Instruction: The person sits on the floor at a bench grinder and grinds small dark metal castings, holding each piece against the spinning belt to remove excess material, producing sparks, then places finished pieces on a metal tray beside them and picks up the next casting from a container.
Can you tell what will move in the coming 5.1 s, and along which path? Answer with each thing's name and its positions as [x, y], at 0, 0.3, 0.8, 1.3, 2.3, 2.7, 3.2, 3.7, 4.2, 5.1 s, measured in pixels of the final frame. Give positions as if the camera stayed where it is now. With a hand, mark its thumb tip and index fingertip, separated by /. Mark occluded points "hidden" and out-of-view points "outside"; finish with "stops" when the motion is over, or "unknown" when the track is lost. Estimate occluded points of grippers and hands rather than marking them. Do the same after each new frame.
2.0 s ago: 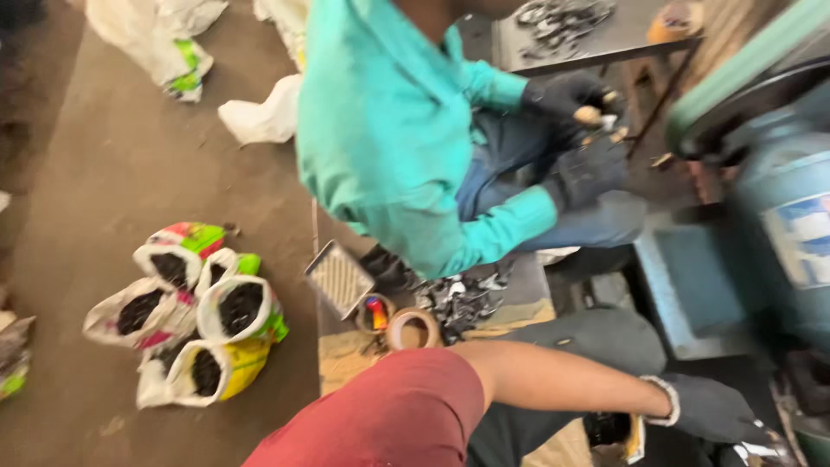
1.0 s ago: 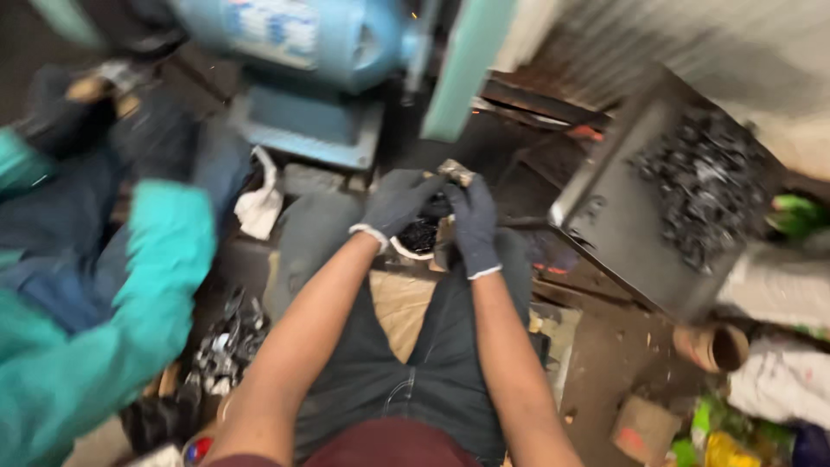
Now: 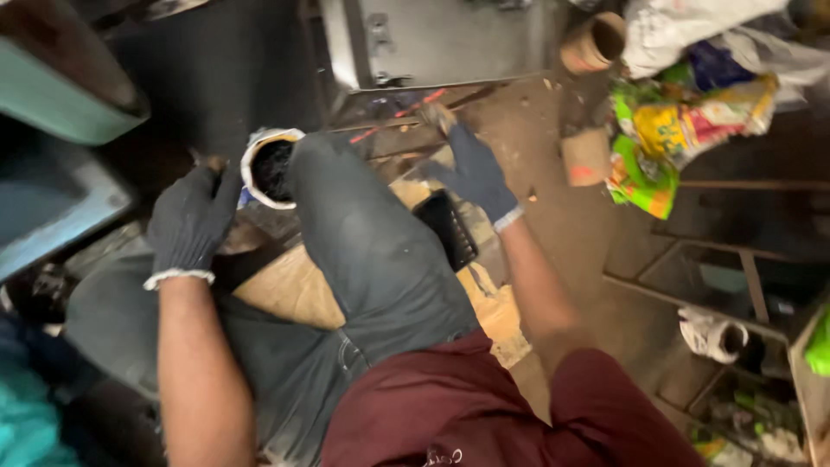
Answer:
wooden holding peg: [214, 165] [238, 182] [234, 186] [237, 187] [237, 189] [239, 191] [245, 199] [238, 167] [222, 170] [157, 139]
wooden holding peg: [444, 119] [484, 193] [458, 178] [448, 177] [453, 183] [453, 185] [445, 78] [300, 104] [271, 172] [202, 111]
small dark metal casting: [392, 79] [392, 79] [392, 79] [392, 79] [392, 79] [392, 79] [392, 79] [291, 124] [255, 184] [164, 124]
left hand: [237, 176]/[221, 176] [256, 194]/[240, 188] [250, 199]/[236, 188] [252, 201]/[240, 187] [251, 202]/[239, 190] [252, 205]/[238, 193] [260, 212]/[249, 201] [238, 185]/[247, 180] [252, 193]/[232, 162] [171, 130]/[180, 137]
right hand: [423, 169]/[439, 121] [453, 223]/[486, 184] [427, 209]/[454, 189] [419, 218]/[446, 192] [421, 217]/[451, 188] [420, 221]/[448, 197] [426, 99]/[440, 89] [314, 140]/[312, 129] [259, 195]/[256, 182] [198, 121]/[194, 121]

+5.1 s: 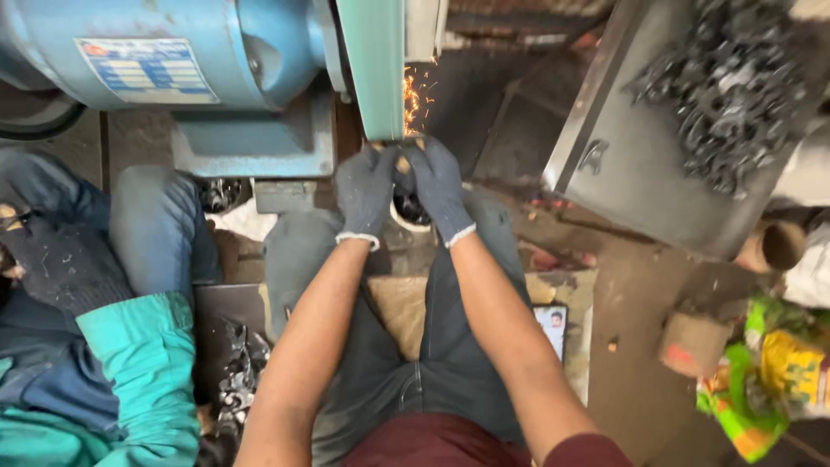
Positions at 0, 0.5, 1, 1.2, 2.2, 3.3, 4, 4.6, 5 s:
wooden holding peg: [377, 148] [362, 144] [405, 151] [393, 154] [387, 147] [378, 141] [388, 159] [377, 152] [379, 144]
wooden holding peg: [418, 143] [404, 143] [445, 161] [427, 168] [420, 154] [420, 131] [426, 158] [397, 156] [400, 145]
small dark metal casting: [396, 144] [383, 136] [424, 160] [411, 165] [403, 157] [398, 135] [411, 177] [388, 155] [392, 145]
left hand: [392, 148]/[391, 153] [378, 150]/[373, 165] [420, 169]/[401, 172] [408, 168]/[388, 175] [396, 167]/[389, 161] [394, 146]/[388, 159] [401, 171]/[392, 169] [376, 158]/[380, 162] [386, 152]/[387, 160]
right hand: [411, 148]/[406, 146] [400, 154]/[393, 151] [431, 171]/[432, 156] [417, 176]/[417, 169] [414, 158]/[408, 156] [413, 139]/[410, 132] [410, 196]/[418, 155] [384, 167]/[375, 153] [389, 166]/[380, 140]

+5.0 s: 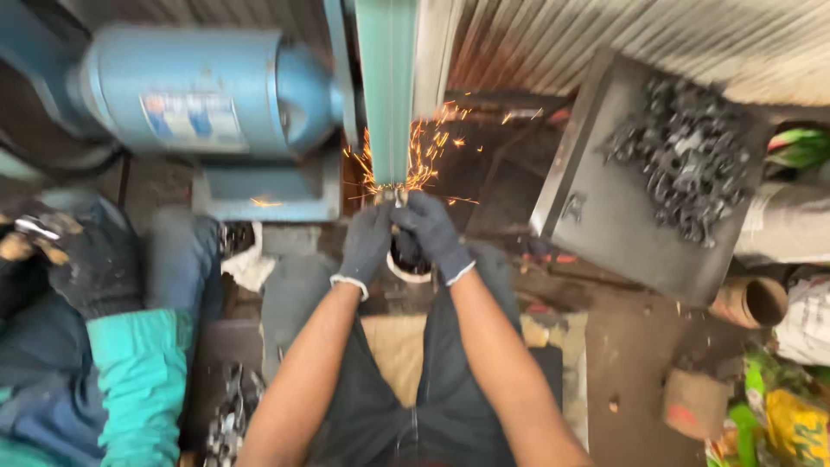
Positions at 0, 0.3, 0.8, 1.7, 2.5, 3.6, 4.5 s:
wooden holding peg: [384, 196] [385, 204] [385, 200] [397, 214] [391, 215] [423, 216] [357, 192]
wooden holding peg: [403, 196] [414, 203] [411, 203] [427, 204] [485, 180] [450, 215] [389, 192]
small dark metal casting: [396, 196] [403, 205] [398, 207] [414, 202] hidden hidden hidden
small dark metal casting: [575, 206] [575, 206] [575, 206] [575, 206] [575, 206] [441, 229] [375, 189]
left hand: [390, 202]/[390, 210] [395, 209]/[385, 217] [388, 209]/[387, 224] [404, 217]/[402, 221] [404, 226]/[399, 216] [429, 235]/[431, 213] [368, 198]/[360, 214]
right hand: [393, 214]/[385, 192] [399, 222]/[395, 194] [396, 232]/[390, 201] [414, 214]/[413, 195] [477, 194]/[483, 181] [439, 236]/[458, 197] [383, 201]/[379, 202]

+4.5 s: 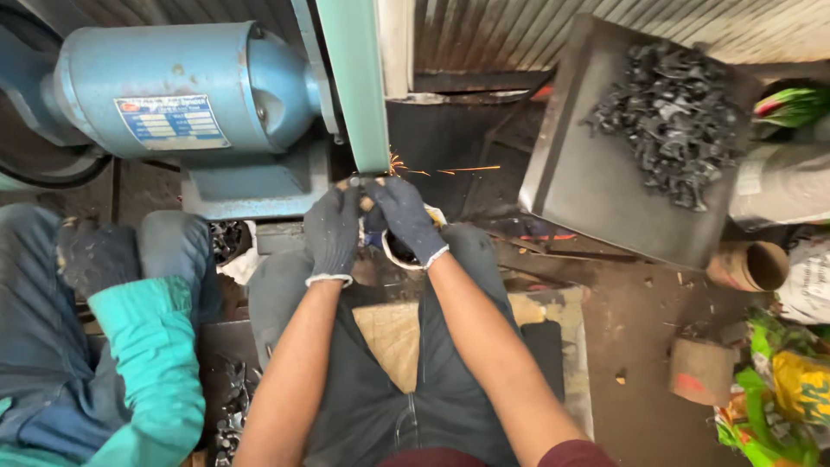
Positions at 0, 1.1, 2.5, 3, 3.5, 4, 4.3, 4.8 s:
wooden holding peg: [344, 185] [381, 180] [377, 179] [368, 195] [362, 187] [377, 181] [387, 177] [391, 206]
wooden holding peg: [377, 183] [419, 182] [407, 184] [404, 195] [399, 181] [416, 172] [428, 176] [414, 209]
small dark metal casting: [361, 180] [397, 176] [392, 179] [385, 197] [380, 183] [397, 179] [409, 181] [404, 220]
left hand: [356, 191]/[349, 208] [395, 181]/[390, 189] [386, 194]/[379, 193] [375, 199]/[368, 208] [375, 195]/[366, 207] [396, 196]/[392, 198] [395, 189]/[391, 193] [396, 220]/[405, 221]
right hand: [372, 192]/[368, 193] [408, 183]/[403, 178] [399, 190]/[395, 190] [394, 200]/[390, 202] [394, 193]/[388, 191] [410, 176]/[409, 179] [410, 196]/[416, 176] [405, 241]/[395, 205]

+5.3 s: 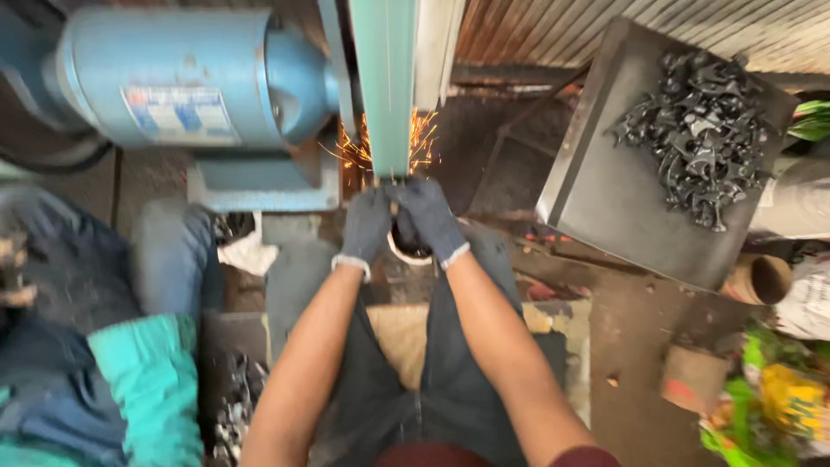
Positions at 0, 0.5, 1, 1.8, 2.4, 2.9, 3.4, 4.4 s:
wooden holding peg: [381, 183] [382, 192] [390, 192] [394, 206] [396, 182] hidden hidden [417, 252]
wooden holding peg: [402, 183] [414, 188] [412, 195] [424, 190] [442, 154] [679, 101] [592, 186] [441, 228]
small dark metal casting: [392, 183] [405, 191] [402, 205] [411, 195] [426, 156] hidden hidden hidden
handful of dark metal castings: hidden hidden hidden hidden hidden [673, 123] [632, 205] [609, 213]
left hand: [383, 187]/[387, 196] [394, 197]/[390, 201] [393, 200]/[392, 215] [401, 208]/[396, 214] [411, 201]/[415, 190] [428, 260]/[413, 254] [421, 254]/[417, 241] [406, 229]/[409, 223]
right hand: [394, 188]/[388, 189] [398, 207]/[393, 183] [398, 227]/[391, 191] [411, 210]/[410, 185] [425, 160]/[422, 151] [619, 133]/[656, 109] [584, 206]/[586, 191] [434, 237]/[429, 222]

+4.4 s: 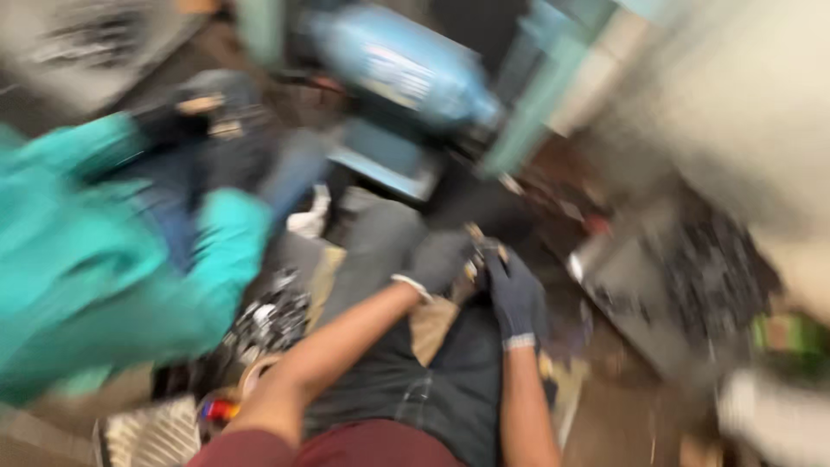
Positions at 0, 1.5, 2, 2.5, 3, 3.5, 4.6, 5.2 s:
wooden holding peg: [467, 270] [464, 202] [479, 211] [454, 201] [472, 204] [456, 212] [478, 212] [477, 222]
wooden holding peg: [499, 254] [488, 217] [494, 234] [478, 217] [493, 222] [482, 230] [509, 220] [492, 235]
small dark metal casting: [480, 244] [476, 208] [487, 225] [467, 207] [485, 211] [467, 223] [492, 216] [482, 234]
left hand: [468, 247]/[470, 246] [475, 207]/[464, 216] [484, 225]/[469, 225] [465, 207]/[460, 220] [479, 216]/[472, 216] [467, 214]/[454, 220] [489, 218]/[475, 227] [480, 228]/[475, 240]
right hand: [492, 256]/[489, 249] [484, 219]/[479, 214] [487, 237]/[487, 232] [472, 217]/[469, 217] [484, 222]/[480, 222] [477, 227]/[472, 227] [501, 222]/[497, 218] [473, 249]/[479, 222]

